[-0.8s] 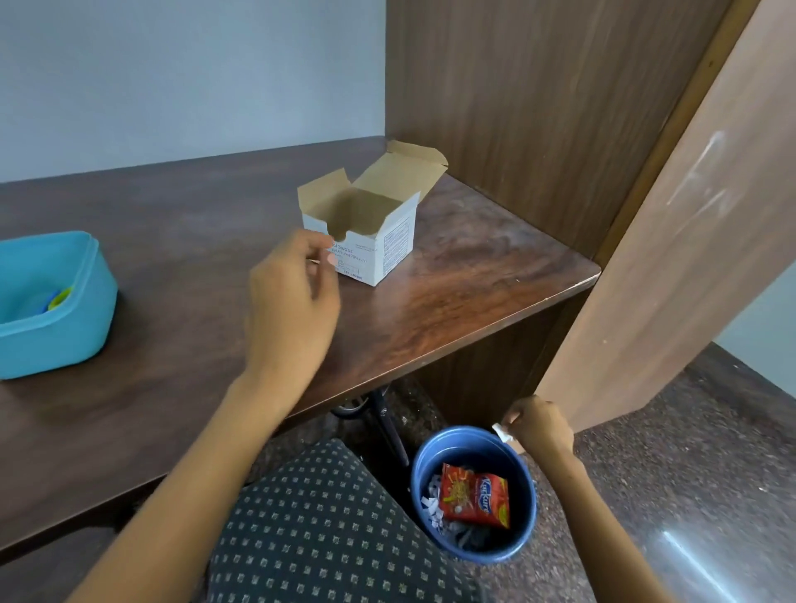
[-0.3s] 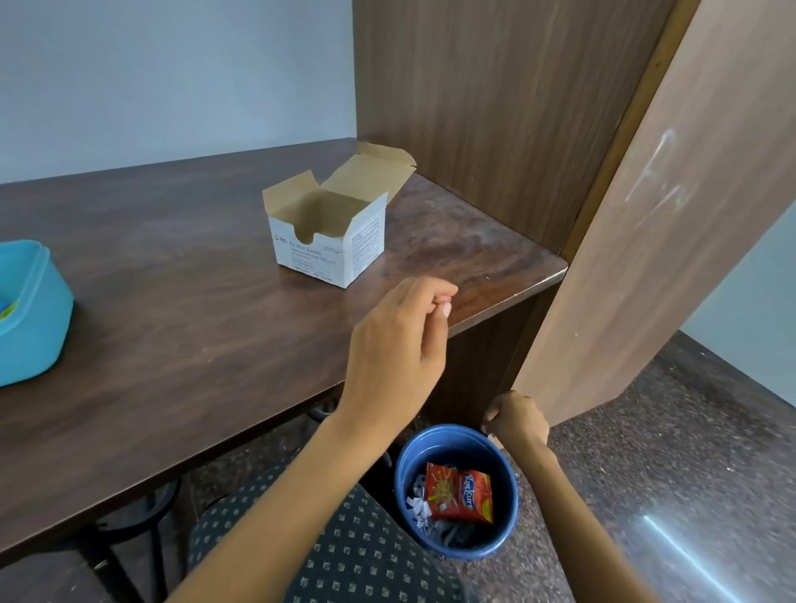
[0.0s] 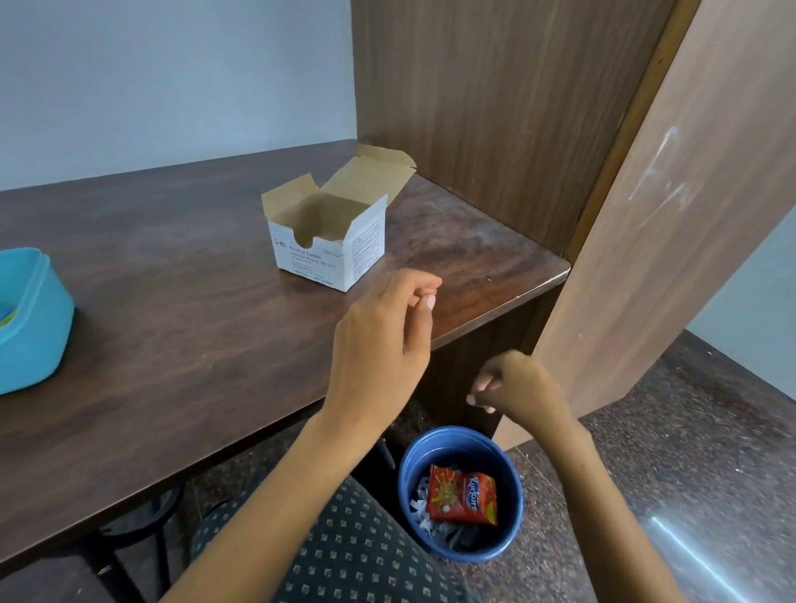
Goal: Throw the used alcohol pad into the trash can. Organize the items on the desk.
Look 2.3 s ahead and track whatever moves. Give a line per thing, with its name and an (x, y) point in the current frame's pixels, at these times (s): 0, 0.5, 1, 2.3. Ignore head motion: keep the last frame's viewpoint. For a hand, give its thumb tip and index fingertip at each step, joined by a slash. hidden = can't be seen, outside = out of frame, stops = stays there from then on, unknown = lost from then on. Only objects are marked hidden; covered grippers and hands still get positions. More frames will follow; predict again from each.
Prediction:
open white cardboard box: (332, 235) (330, 234) (280, 226) (273, 235)
left hand: (427, 295)/(434, 279) (309, 248)/(267, 216) (309, 261)/(259, 227) (5, 350)/outside
right hand: (466, 394)/(473, 392) (366, 238)/(380, 242) (303, 267)/(316, 235) (25, 365)/(85, 310)

